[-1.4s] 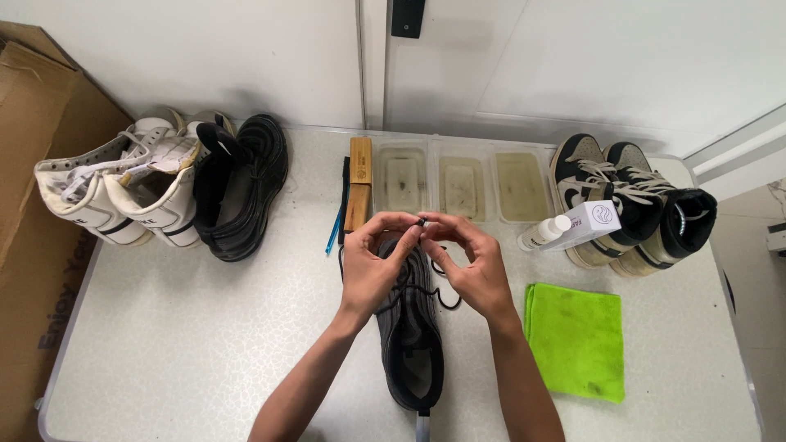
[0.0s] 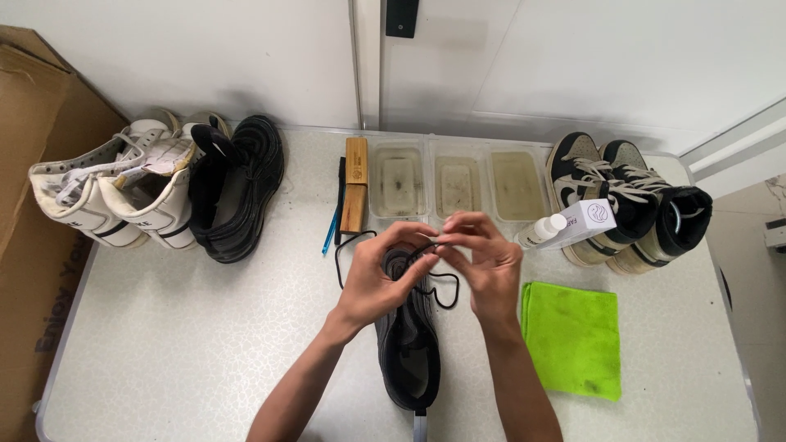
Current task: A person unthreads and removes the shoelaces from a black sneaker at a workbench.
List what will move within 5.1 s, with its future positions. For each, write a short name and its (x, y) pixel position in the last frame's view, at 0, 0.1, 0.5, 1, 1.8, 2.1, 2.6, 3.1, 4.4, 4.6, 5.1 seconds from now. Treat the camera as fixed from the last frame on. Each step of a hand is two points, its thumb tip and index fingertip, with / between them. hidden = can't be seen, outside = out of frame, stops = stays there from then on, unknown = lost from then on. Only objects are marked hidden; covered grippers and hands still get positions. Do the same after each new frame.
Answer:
black shoelace: (424, 258) (433, 255) (433, 252) (408, 235) (448, 281) (432, 266) (422, 278) (423, 281) (314, 255) (337, 253) (405, 275)
left hand: (441, 256)/(441, 233) (438, 257)/(440, 248) (356, 276)/(341, 285) (42, 290)/(69, 218) (379, 244)/(388, 263) (413, 286)/(431, 264) (430, 290)/(427, 315) (439, 280)/(420, 245) (185, 215)/(192, 207) (186, 222)/(201, 212) (394, 256)/(396, 250)
right hand: (433, 248)/(439, 237) (464, 237)/(468, 229) (582, 214)/(581, 208) (657, 228)/(667, 237) (511, 227)/(522, 209) (447, 253)/(450, 252) (428, 272)/(419, 274) (428, 272)/(421, 277) (405, 280)/(401, 303) (436, 270)/(429, 289) (437, 267)/(445, 292)

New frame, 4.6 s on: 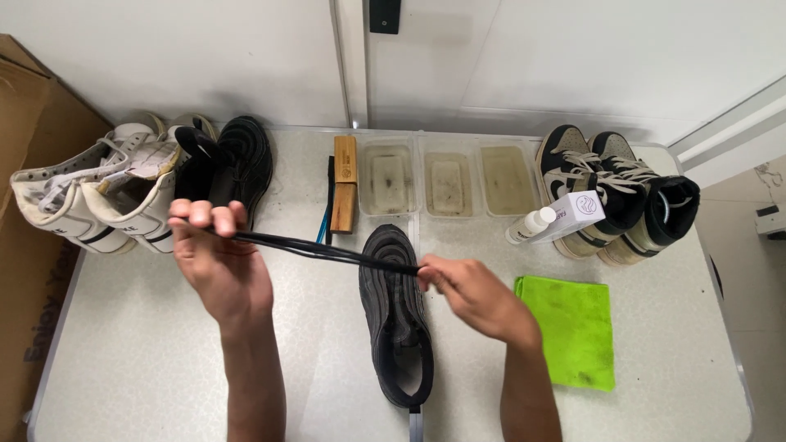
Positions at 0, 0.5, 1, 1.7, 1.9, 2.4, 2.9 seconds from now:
black shoelace: (325, 252) (395, 271) (410, 265) (404, 261) (403, 245) (384, 252) (428, 246)
left hand: (170, 224)/(186, 213) (382, 253)/(384, 246) (420, 265)/(424, 260) (410, 250)/(416, 249) (398, 242)/(399, 239) (327, 208)/(347, 193) (435, 214)/(439, 208)
right hand: (427, 265)/(420, 285) (427, 262)/(436, 287) (421, 255)/(421, 259) (403, 254)/(405, 208) (367, 274)/(400, 200) (393, 270)/(387, 275) (421, 265)/(421, 265)

